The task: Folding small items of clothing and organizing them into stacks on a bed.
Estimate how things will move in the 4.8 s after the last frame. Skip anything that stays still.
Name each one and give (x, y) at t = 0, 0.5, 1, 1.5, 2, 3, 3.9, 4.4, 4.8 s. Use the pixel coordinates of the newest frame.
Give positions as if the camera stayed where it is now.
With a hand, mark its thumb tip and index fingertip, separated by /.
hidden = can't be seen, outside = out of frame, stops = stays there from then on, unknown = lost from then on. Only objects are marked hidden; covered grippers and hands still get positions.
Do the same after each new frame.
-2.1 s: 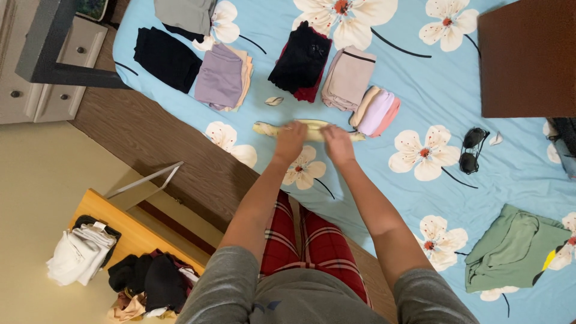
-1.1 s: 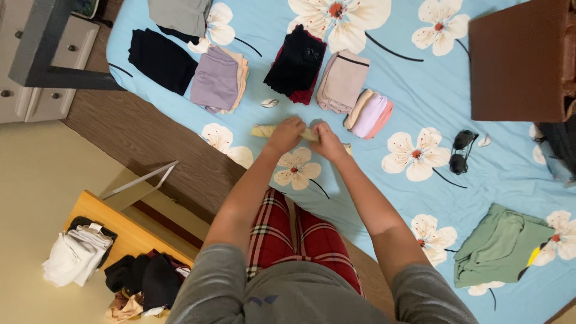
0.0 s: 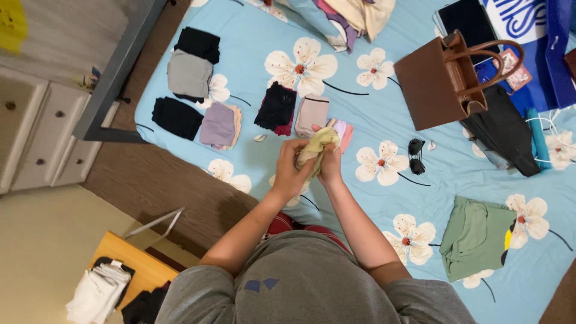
pale yellow underwear: (316, 147) (338, 154) (318, 169) (313, 179) (305, 195) (343, 195) (315, 164) (316, 176) (327, 170)
left hand: (315, 163)/(309, 138) (318, 183)/(323, 154) (318, 159)/(313, 142) (283, 152)/(296, 149) (310, 184)/(311, 182) (355, 199)/(360, 179) (300, 148)/(295, 138) (313, 159)/(322, 147) (315, 176)/(310, 154)
right hand: (336, 147)/(316, 129) (366, 139)/(343, 134) (340, 155)/(313, 149) (337, 155)/(318, 163) (319, 161)/(315, 149) (346, 178)/(338, 167) (334, 159)/(333, 150) (309, 192)/(325, 178) (350, 158)/(347, 142)

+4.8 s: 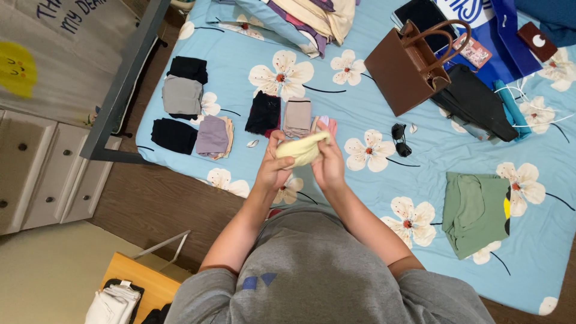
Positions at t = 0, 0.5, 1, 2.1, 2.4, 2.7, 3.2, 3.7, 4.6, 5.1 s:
pale yellow underwear: (301, 148) (302, 157) (302, 148) (298, 152) (303, 159) (296, 158) (287, 153) (296, 155) (311, 146) (306, 151)
left hand: (289, 153)/(282, 135) (298, 145)/(306, 140) (295, 145)/(287, 135) (279, 142)/(287, 152) (282, 155)/(298, 149) (294, 147)/(302, 139) (273, 140)/(269, 136) (284, 151)/(277, 152) (288, 151)/(280, 137) (273, 134)/(281, 135)
right hand: (321, 136)/(317, 123) (291, 164)/(302, 154) (316, 136)/(316, 123) (316, 138)/(311, 129) (330, 136)/(327, 121) (308, 170)/(310, 163) (317, 141)/(314, 138) (314, 141)/(308, 131) (330, 158)/(344, 130) (319, 156)/(337, 139)

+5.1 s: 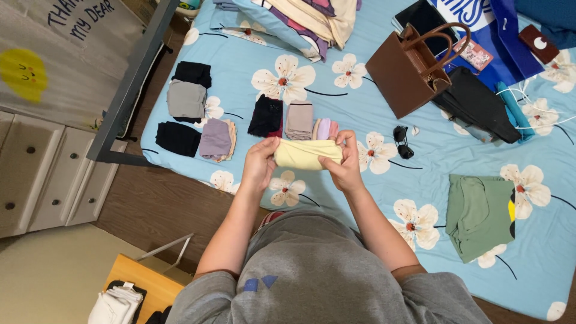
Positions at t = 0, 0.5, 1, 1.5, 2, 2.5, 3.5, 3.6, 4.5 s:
pale yellow underwear: (307, 154) (300, 159) (282, 154) (306, 146) (316, 120) (311, 156) stops
lavender and peach folded clothes stack: (218, 139) (218, 139) (218, 139) (218, 139) (218, 139) (208, 140) (196, 150) (194, 150) (202, 170)
left hand: (275, 137)/(282, 138) (271, 138)/(278, 138) (270, 122)/(261, 113) (315, 163)/(299, 146) (323, 141)/(313, 125) (230, 162)/(216, 149) (215, 162)/(203, 160) (213, 161)/(195, 163) (252, 251)/(252, 247)
right hand: (320, 159)/(337, 142) (322, 143)/(317, 139) (299, 172)/(295, 166) (313, 181)/(319, 171) (324, 160)/(327, 141) (287, 180)/(286, 167) (247, 185)/(244, 180) (249, 186)/(247, 180) (256, 236)/(251, 236)

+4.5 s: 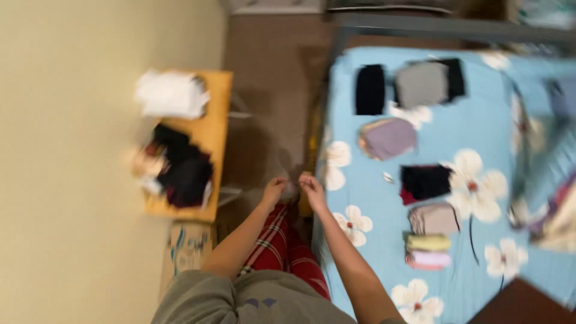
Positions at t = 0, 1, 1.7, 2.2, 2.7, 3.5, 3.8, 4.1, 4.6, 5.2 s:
bundle of beige, mustard and black small garments: (157, 155) (157, 155) (158, 119) (116, 100) (335, 133) (414, 128) (416, 134) stops
stack of black and maroon bras: (189, 179) (189, 179) (189, 179) (189, 179) (189, 179) (189, 179) (189, 179) (189, 179) (189, 179) (198, 197)
left hand: (286, 183)/(288, 181) (165, 142)/(162, 170) (180, 128)/(183, 139) (158, 113)/(142, 112) (326, 137)/(323, 122) (389, 131)/(383, 109) (349, 145)/(351, 132) (251, 185)/(252, 175) (168, 200)/(160, 214) (197, 203)/(198, 193)
right hand: (301, 184)/(300, 177) (199, 141)/(215, 115) (180, 127)/(185, 106) (171, 115)/(181, 85) (333, 145)/(360, 132) (399, 140)/(414, 141) (358, 149)/(375, 142) (278, 165)/(287, 150) (229, 152)/(246, 143) (205, 203)/(219, 184)

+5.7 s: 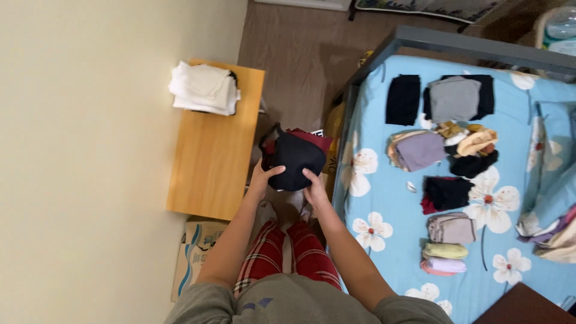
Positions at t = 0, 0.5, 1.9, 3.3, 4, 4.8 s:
stack of black and maroon bras: (295, 160) (388, 188) (546, 228) outside stops
small wooden folding table: (215, 141) (215, 141) (215, 141) (246, 171) (262, 209) (267, 229)
left hand: (282, 169)/(275, 152) (355, 183)/(349, 152) (424, 218)/(434, 212) (240, 268)/(240, 263) (246, 304)/(243, 300) (251, 322)/(249, 319)
right hand: (304, 170)/(305, 158) (361, 189)/(364, 177) (485, 232)/(471, 233) (279, 195)/(281, 188) (292, 244)/(293, 233) (294, 263)/(299, 250)

